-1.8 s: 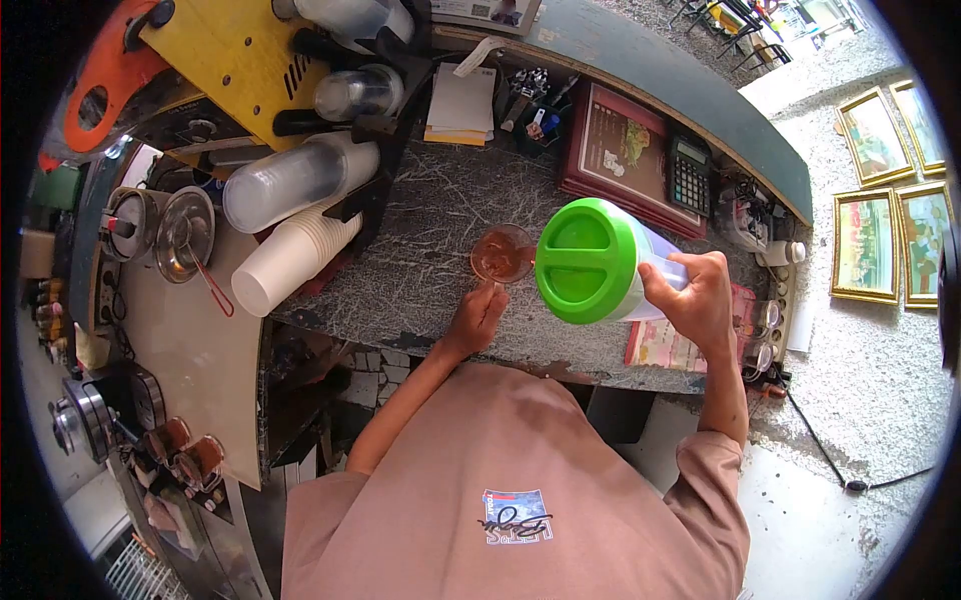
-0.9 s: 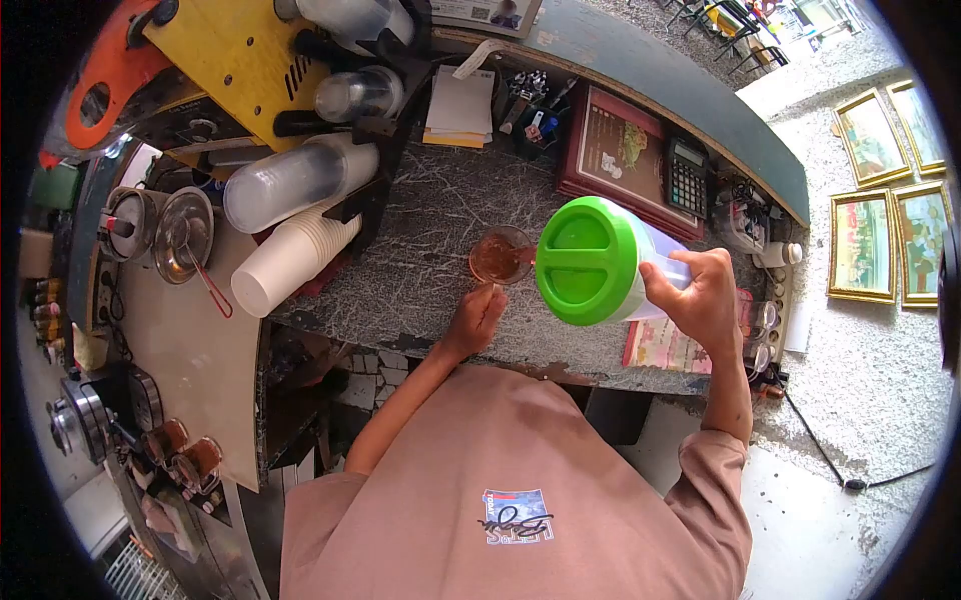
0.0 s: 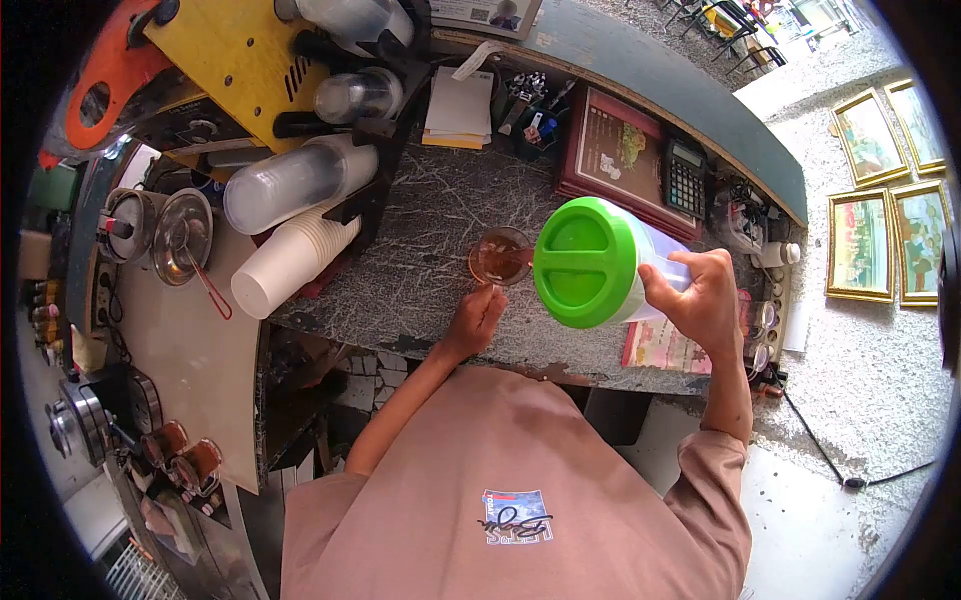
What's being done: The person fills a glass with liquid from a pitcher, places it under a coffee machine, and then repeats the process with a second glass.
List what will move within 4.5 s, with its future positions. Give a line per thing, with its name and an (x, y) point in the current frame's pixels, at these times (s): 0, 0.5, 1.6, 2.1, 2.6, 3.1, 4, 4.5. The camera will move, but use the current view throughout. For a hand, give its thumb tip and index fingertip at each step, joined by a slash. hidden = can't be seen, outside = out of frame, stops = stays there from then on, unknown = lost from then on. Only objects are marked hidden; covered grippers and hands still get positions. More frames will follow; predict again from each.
plastic pitcher with green lid: (607, 264) (606, 263) (652, 290) (703, 294) stops
clear glass mug: (500, 258) (499, 257) (502, 257) (500, 258) (500, 257) (499, 255) (423, 181) (423, 182)
left hand: (502, 298)/(494, 308) (502, 298)/(496, 307) (500, 298)/(497, 308) (499, 297)/(496, 307) (501, 294)/(500, 306) (489, 287)/(492, 292) (416, 210)/(423, 223) (420, 258)/(403, 244)
right hand: (640, 271)/(656, 264) (639, 269)/(653, 261) (731, 324)/(715, 316) (741, 348)/(721, 345) (740, 364)/(742, 372) (491, 280)/(504, 231) (431, 214)/(444, 169) (592, 325)/(595, 317)

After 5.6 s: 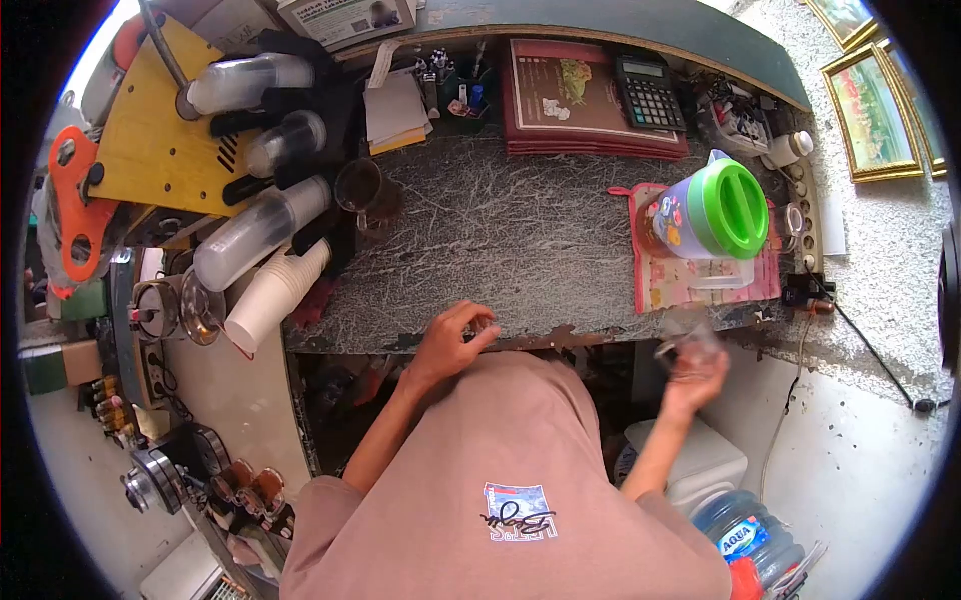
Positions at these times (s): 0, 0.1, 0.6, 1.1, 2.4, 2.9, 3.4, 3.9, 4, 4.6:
plastic pitcher with green lid: (704, 213) (704, 213) (704, 213) (702, 214) (530, 225) stops
clear glass mug: (686, 339) (630, 340) (458, 262) (454, 245) stops
left hand: (494, 329)/(489, 315) (519, 346)/(512, 310) (483, 282)/(443, 238) (477, 261)/(436, 229) (463, 292)/(465, 287) stops
right hand: (724, 355)/(712, 337) (675, 341)/(654, 322) (552, 264)/(577, 240) (757, 252)/(732, 250) (510, 236)/(557, 224) (495, 238)/(555, 225) (509, 234)/(557, 214) stops

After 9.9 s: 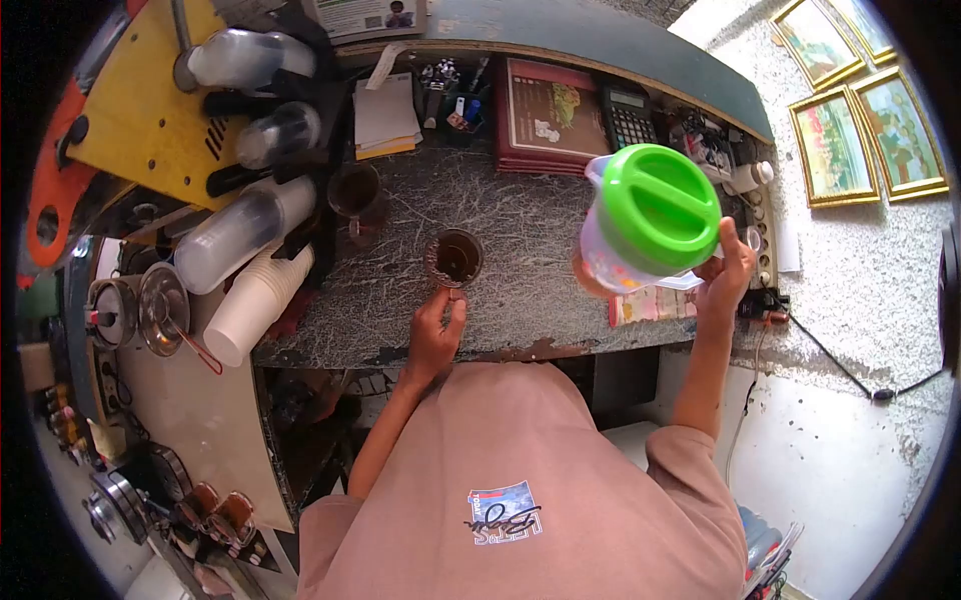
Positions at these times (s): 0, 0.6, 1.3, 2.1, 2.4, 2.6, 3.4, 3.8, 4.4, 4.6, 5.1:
plastic pitcher with green lid: (646, 220) (684, 228) stops
clear glass mug: (453, 259) (447, 259) (443, 264) (449, 262) (447, 264) (448, 264) (439, 283) (377, 331) (259, 459) (241, 486) (226, 509)
left hand: (460, 303)/(462, 298) (458, 303)/(460, 299) (459, 303)/(460, 299) (460, 308)/(453, 297) (472, 301)/(418, 255) (481, 291)/(429, 239) (463, 302)/(423, 253) (395, 347)/(346, 307) (260, 473)/(221, 466) (239, 494)/(210, 495) (220, 513)/(207, 523)
right hand: (725, 220)/(705, 244) (748, 257)/(725, 255) (723, 278)/(751, 274) (459, 290)/(463, 231) (456, 289)/(460, 231) (457, 286)/(460, 232) (448, 294)/(454, 251) (388, 343)/(380, 297) (273, 462)/(236, 438) (252, 486)/(217, 470) (235, 510)/(206, 502)

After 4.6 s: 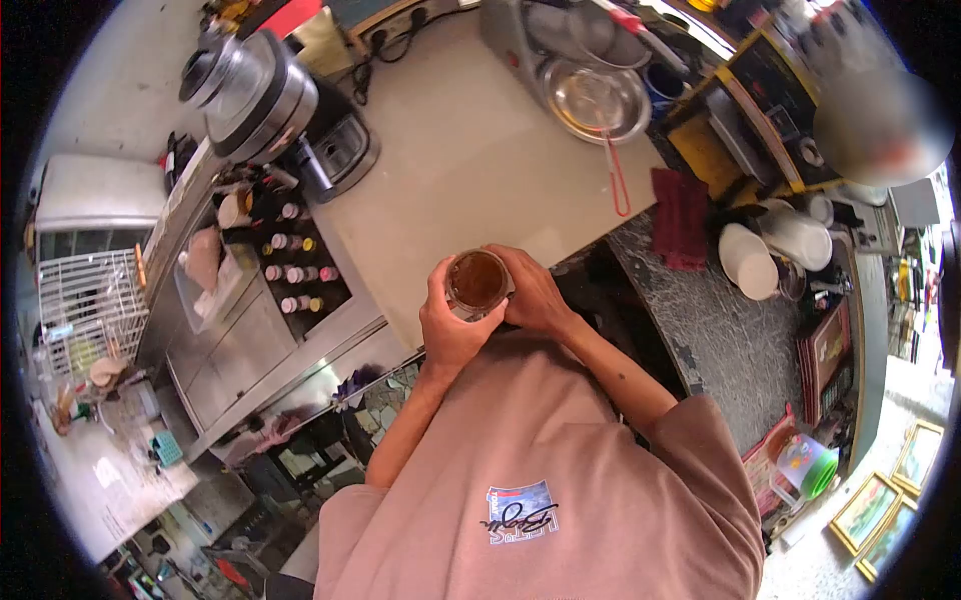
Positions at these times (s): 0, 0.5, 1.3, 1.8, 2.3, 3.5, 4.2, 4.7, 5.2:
clear glass mug: (787, 279) (787, 279) (787, 279) (787, 279) (787, 279) (787, 279) (787, 279) (785, 281) (774, 297)
clear glass mug: (478, 283) (387, 264) (339, 220) (337, 220) (344, 217) stops
left hand: (502, 300)/(453, 255) (405, 269)/(355, 250) (348, 223)/(311, 201) (345, 228)/(315, 197) (354, 239)/(297, 220) (490, 293)/(467, 273) (616, 297)/(610, 282) (751, 336)/(755, 300) (766, 327)/(765, 272)
right hand: (491, 299)/(490, 248) (404, 278)/(385, 234) (355, 238)/(343, 193) (354, 238)/(347, 189) (399, 250)/(397, 206) (586, 277)/(585, 257) (721, 317)/(721, 314) (771, 291)/(794, 270) (760, 302)/(778, 281)

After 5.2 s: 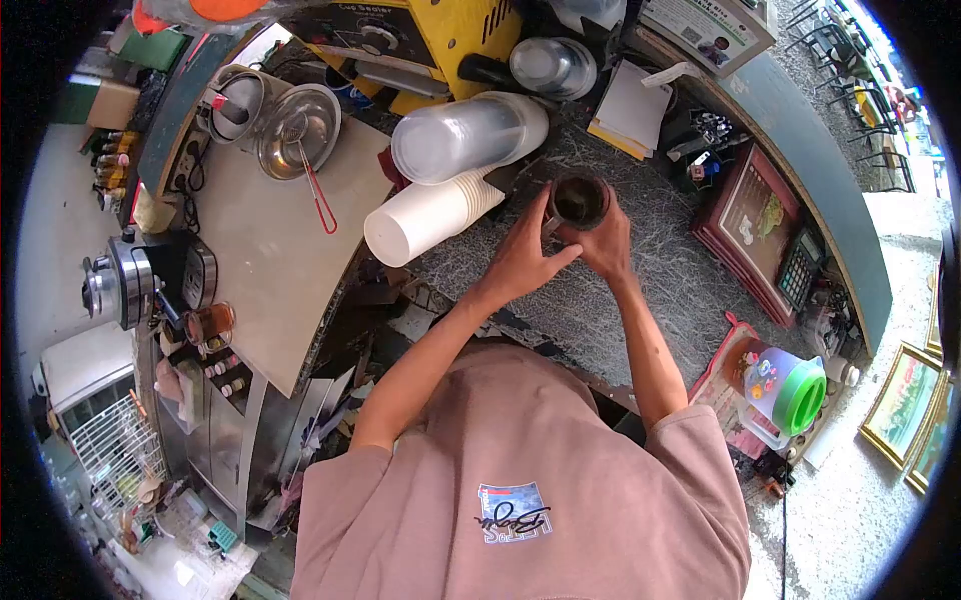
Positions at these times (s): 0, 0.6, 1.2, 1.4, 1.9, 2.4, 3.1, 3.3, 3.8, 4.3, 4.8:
clear glass mug: (577, 206) (429, 321) (246, 365) (225, 370) (211, 377) (212, 373) (215, 370) stops
left hand: (577, 251)/(544, 182) (447, 360)/(414, 297) (303, 375)/(267, 339) (278, 379)/(243, 350) (259, 380)/(227, 362) (258, 375)/(229, 359) (218, 338)/(199, 331) (219, 337)/(206, 329) (221, 340)/(206, 328) (222, 339)/(208, 327) (239, 367)/(222, 359)
right hand: (558, 223)/(583, 181) (450, 332)/(452, 280) (289, 362)/(273, 325) (264, 368)/(246, 336) (248, 374)/(231, 347) (248, 372)/(231, 343) (254, 365)/(233, 345) (254, 366)/(234, 344) (254, 364)/(234, 341) stops

